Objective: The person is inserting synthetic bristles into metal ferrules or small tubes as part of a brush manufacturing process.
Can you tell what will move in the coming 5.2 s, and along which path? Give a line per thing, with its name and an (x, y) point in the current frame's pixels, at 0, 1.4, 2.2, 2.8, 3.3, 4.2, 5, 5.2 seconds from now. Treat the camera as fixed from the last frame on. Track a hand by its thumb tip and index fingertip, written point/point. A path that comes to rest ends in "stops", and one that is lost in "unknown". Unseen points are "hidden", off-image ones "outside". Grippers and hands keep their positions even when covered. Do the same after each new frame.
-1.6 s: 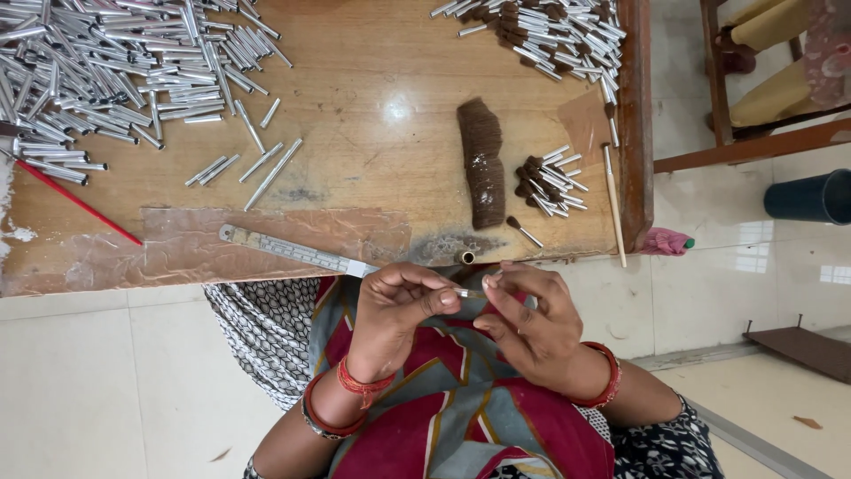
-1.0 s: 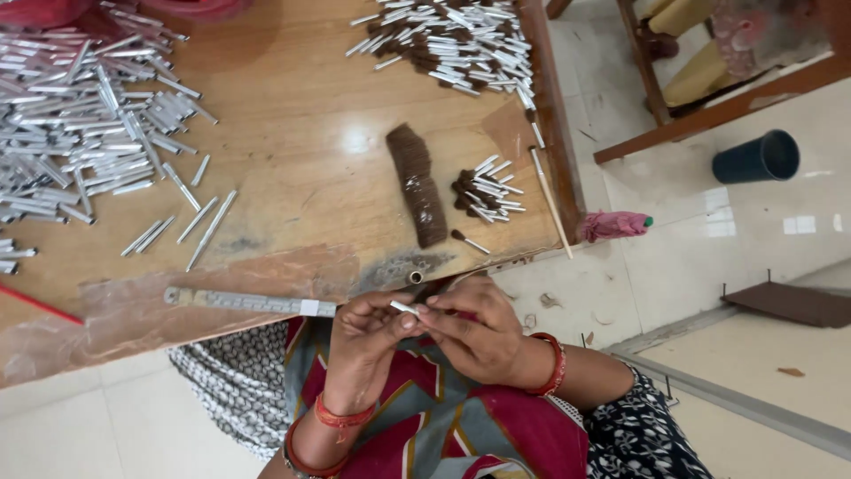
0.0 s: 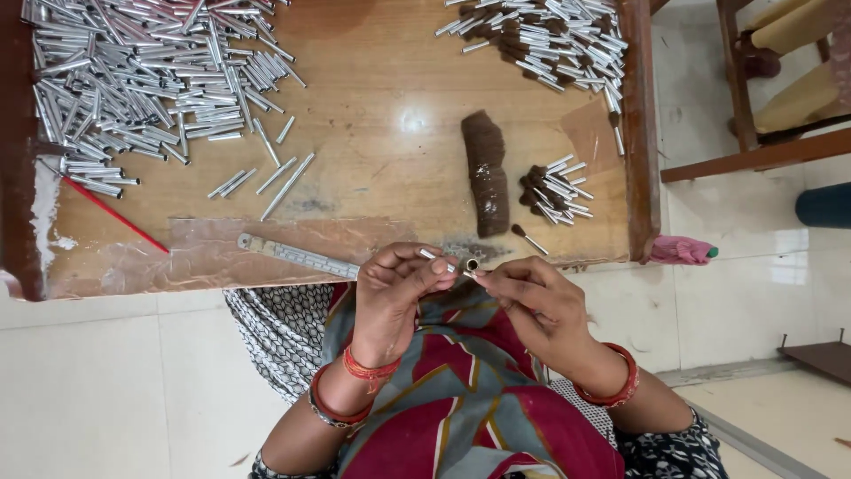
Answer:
silver ferrule with brown bristles: (436, 259) (469, 273) (471, 275) (421, 288) (403, 283) (408, 295) (458, 305) (490, 299)
wooden stick with metal tip: (503, 287) (617, 197) stops
left hand: (436, 265)/(434, 253) (471, 287)/(466, 272) (470, 292)/(467, 280) (394, 305)/(391, 296) (350, 286)/(350, 263) (417, 308)/(400, 293) (464, 326)/(462, 314) (484, 313)/(484, 299)
right hand: (507, 297)/(482, 275) (478, 279)/(479, 262) (480, 278)/(479, 274) (435, 301)/(431, 287) (415, 296)/(405, 280) (416, 308)/(423, 297) (465, 308)/(467, 305) (497, 301)/(497, 295)

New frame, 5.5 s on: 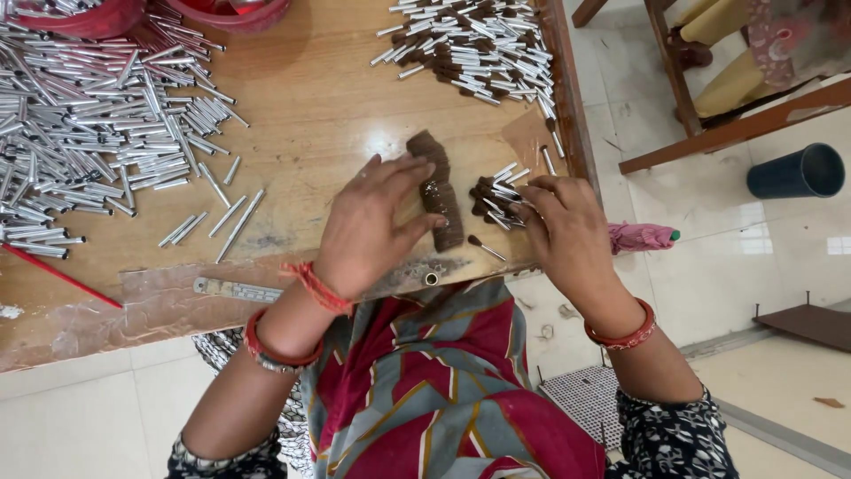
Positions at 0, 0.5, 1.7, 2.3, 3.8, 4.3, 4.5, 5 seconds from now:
small tuft of brown bristles: hidden hidden (452, 267) (441, 294) (440, 282) hidden hidden hidden
left hand: (437, 216)/(426, 165) (440, 237)/(443, 168) (448, 242)/(426, 148) (414, 308)/(409, 295) (430, 290)/(432, 270) (427, 296)/(425, 273) (428, 294)/(414, 262) (429, 299)/(419, 263)
right hand: (527, 213)/(522, 198) (488, 268)/(458, 250) (473, 280)/(462, 266) (471, 303)/(459, 282) (456, 283)/(451, 272) (452, 304)/(448, 266) (448, 303)/(437, 277) (445, 302)/(436, 275)

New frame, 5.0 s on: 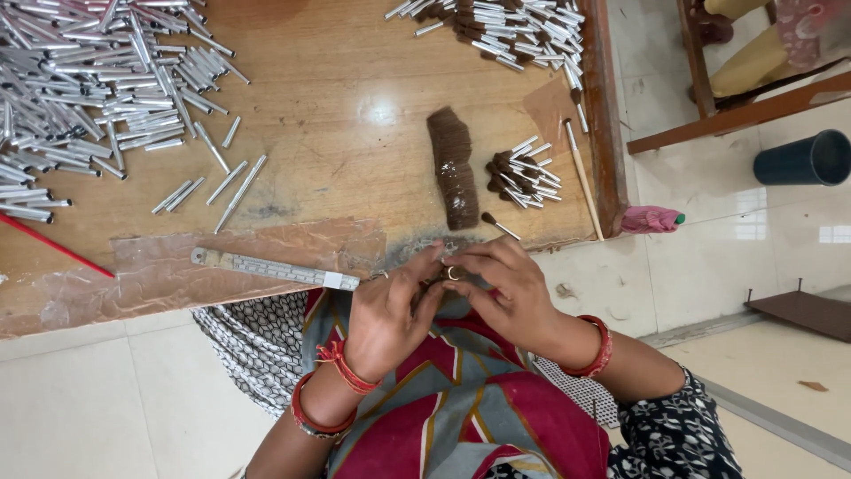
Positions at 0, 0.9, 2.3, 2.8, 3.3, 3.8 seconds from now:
small brass cup mould: (453, 273) (451, 270) (442, 260) stops
small tuft of brown bristles: hidden hidden (439, 279) (450, 309) (445, 319) (442, 323)
left hand: (441, 285)/(435, 248) (452, 285)/(433, 260) (442, 292)/(430, 276) (442, 312)/(451, 315) (437, 316)/(440, 316) (441, 324)/(445, 329)
right hand: (456, 288)/(449, 260) (462, 277)/(447, 251) (466, 274)/(459, 267) (466, 315)/(459, 304) (459, 332)/(448, 297) (460, 332)/(446, 317)

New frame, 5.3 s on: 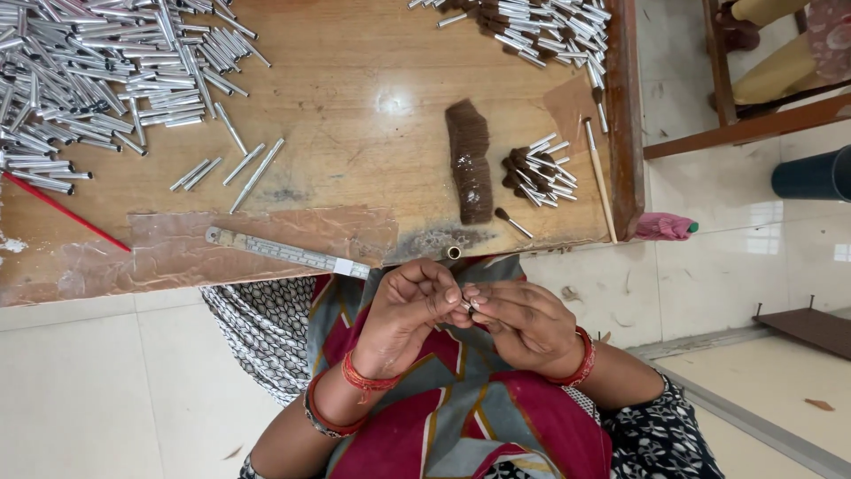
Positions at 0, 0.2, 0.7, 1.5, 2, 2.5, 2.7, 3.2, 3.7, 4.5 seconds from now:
short silver ferrule: (468, 305) (468, 305) (459, 287) (454, 291) (458, 296) (457, 290) (463, 293) (417, 266) (408, 249) (435, 253)
wooden stick with metal tip: (601, 181) (601, 181) (601, 181) (601, 181) (601, 181) (601, 181) (601, 181) (613, 183) (535, 270) (507, 287)
left hand: (449, 292)/(449, 288) (449, 292)/(451, 288) (444, 283)/(439, 278) (439, 289)/(431, 277) (442, 291)/(439, 286) (440, 294)/(435, 284) (446, 296)/(441, 286) (425, 272)/(427, 258) (406, 254)/(408, 242) (436, 264)/(428, 251)
right hand: (482, 308)/(480, 300) (479, 310)/(479, 299) (477, 300)/(472, 284) (475, 323)/(485, 265) (478, 312)/(472, 288) (464, 322)/(477, 279) (467, 313)/(476, 274) (599, 193)/(614, 158) (531, 267)/(516, 240) (506, 292)/(478, 266)

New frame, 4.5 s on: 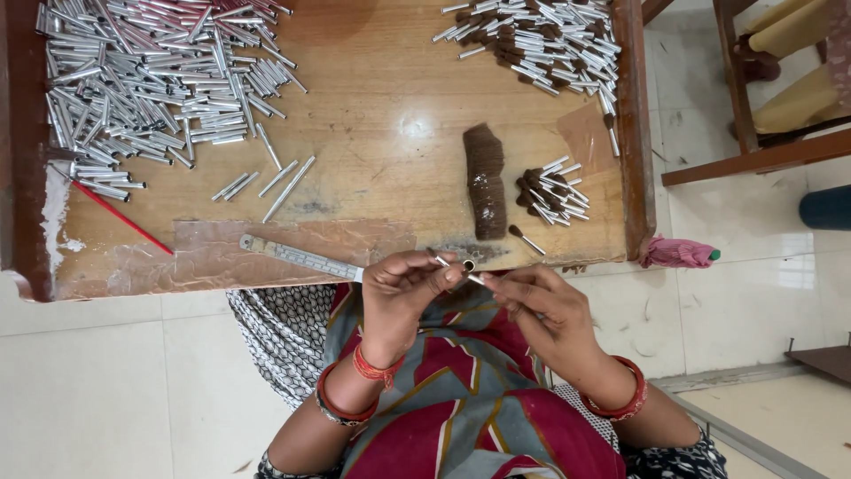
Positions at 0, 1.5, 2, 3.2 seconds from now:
short silver ferrule: (448, 265) (470, 285) (431, 287) (542, 204)
wooden stick with metal tip: (516, 299) (609, 208) stops
left hand: (449, 275)/(441, 263) (474, 299)/(469, 283) (404, 310)/(399, 302) (420, 254)/(405, 220)
right hand: (515, 305)/(489, 278) (482, 287)/(486, 276) (444, 300)/(435, 284) (540, 225)/(538, 204)

